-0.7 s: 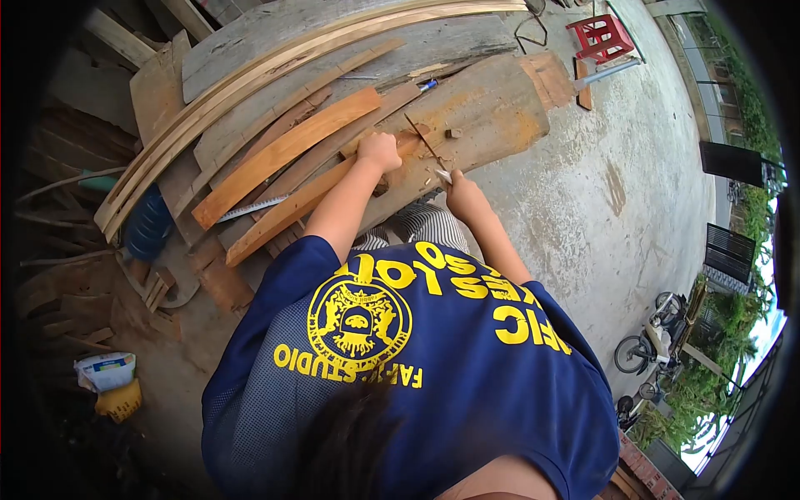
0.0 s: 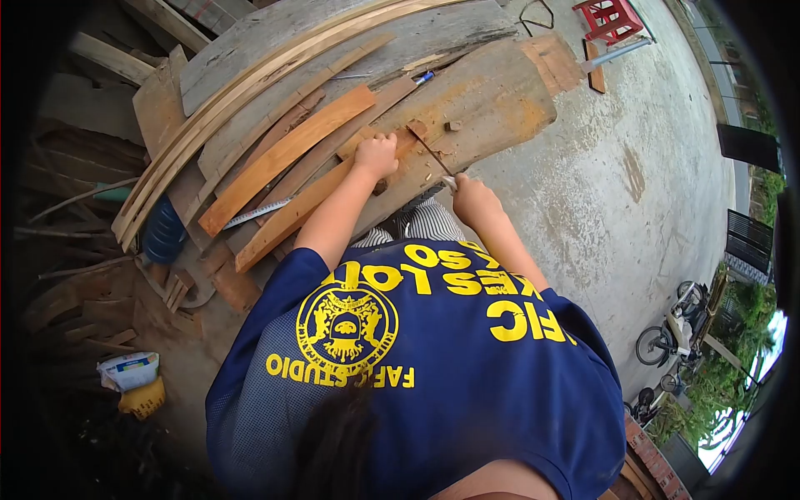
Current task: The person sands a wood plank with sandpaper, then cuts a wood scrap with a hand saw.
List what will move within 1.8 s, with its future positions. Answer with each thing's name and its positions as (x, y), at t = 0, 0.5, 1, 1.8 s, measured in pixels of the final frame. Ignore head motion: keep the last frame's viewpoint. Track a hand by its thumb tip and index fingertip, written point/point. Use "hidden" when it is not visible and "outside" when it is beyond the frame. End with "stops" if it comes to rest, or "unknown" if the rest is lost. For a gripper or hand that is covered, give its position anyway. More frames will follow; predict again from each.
right hand: (456, 189)/(459, 185) (456, 180)/(457, 177) (457, 178)/(456, 175) (451, 171)/(451, 170)

